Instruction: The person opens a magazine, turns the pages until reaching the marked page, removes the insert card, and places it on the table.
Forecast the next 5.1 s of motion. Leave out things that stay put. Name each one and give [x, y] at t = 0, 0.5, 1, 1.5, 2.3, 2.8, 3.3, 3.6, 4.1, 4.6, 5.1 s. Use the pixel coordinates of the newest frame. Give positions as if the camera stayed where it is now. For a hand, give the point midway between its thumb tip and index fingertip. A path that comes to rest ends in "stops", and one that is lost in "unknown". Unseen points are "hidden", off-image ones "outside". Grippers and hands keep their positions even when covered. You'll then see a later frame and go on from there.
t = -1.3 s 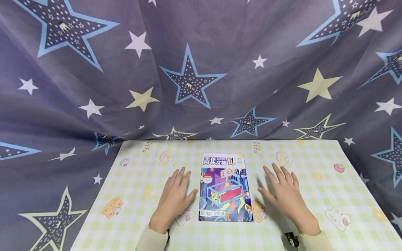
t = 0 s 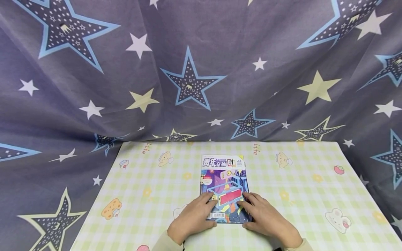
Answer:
colorful magazine: [225, 188] [225, 188] [224, 188] [224, 187] [201, 186] stops
left hand: [212, 210] [212, 211] [217, 195] [207, 191] [150, 205] [145, 208] [144, 204] [156, 194] [198, 187] [219, 191] [198, 191]
right hand: [234, 211] [237, 197] [227, 190] [224, 192] [230, 211] [232, 211] [236, 202] [237, 196] [233, 195] [228, 196] [230, 199]

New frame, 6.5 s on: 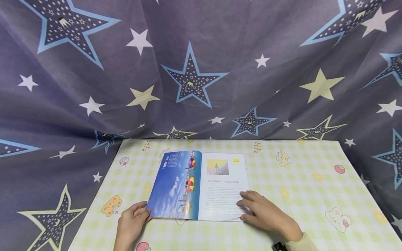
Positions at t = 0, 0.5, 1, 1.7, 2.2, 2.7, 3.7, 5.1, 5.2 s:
left hand: [145, 204] [145, 199] [171, 189] [213, 186] [210, 189] [167, 194] [146, 203] [210, 190] [209, 191]
right hand: [234, 209] [237, 196] [234, 193] [227, 196] [225, 197] [230, 208] [235, 204] [222, 197] [221, 198]

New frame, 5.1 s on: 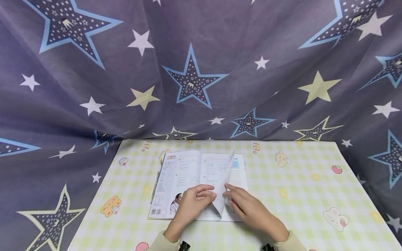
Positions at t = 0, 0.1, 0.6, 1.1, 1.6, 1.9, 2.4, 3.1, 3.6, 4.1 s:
left hand: [209, 190] [209, 191] [189, 190] [156, 196] [146, 204] [145, 203] [160, 192] [202, 189] [211, 189] [182, 189]
right hand: [222, 197] [221, 198] [222, 205] [227, 211] [229, 209] [231, 203] [235, 195] [225, 196] [222, 198] [228, 211]

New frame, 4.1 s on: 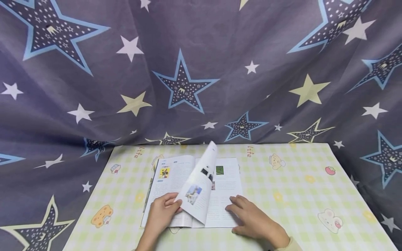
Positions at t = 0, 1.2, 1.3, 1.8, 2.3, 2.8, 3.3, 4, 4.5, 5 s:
left hand: [176, 196] [155, 199] [162, 198] [192, 196] [207, 198] [195, 197] [149, 205] [139, 212] [137, 206] [169, 195]
right hand: [223, 217] [230, 200] [231, 199] [225, 200] [216, 205] [217, 204] [223, 217] [224, 216] [228, 207] [228, 200]

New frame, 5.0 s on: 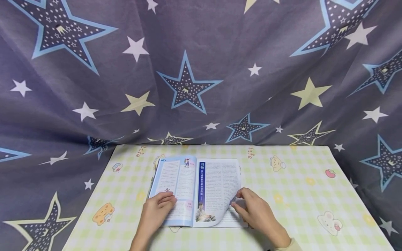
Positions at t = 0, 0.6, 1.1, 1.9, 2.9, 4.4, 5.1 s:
left hand: [170, 194] [203, 194] [181, 196] [141, 209] [177, 196] [172, 195] [140, 206]
right hand: [229, 200] [216, 205] [221, 212] [225, 216] [228, 200] [222, 210] [223, 214]

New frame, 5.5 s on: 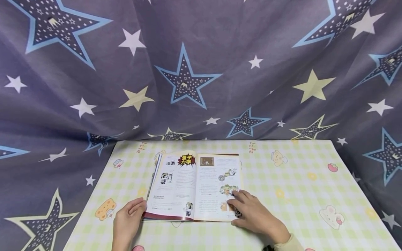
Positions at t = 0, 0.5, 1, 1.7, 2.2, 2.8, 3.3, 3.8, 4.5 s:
left hand: [140, 199] [148, 192] [182, 186] [202, 190] [159, 194] [142, 201] [148, 195] [198, 188] [185, 192]
right hand: [224, 210] [233, 197] [224, 199] [217, 205] [223, 211] [226, 208] [234, 197] [221, 198] [222, 207]

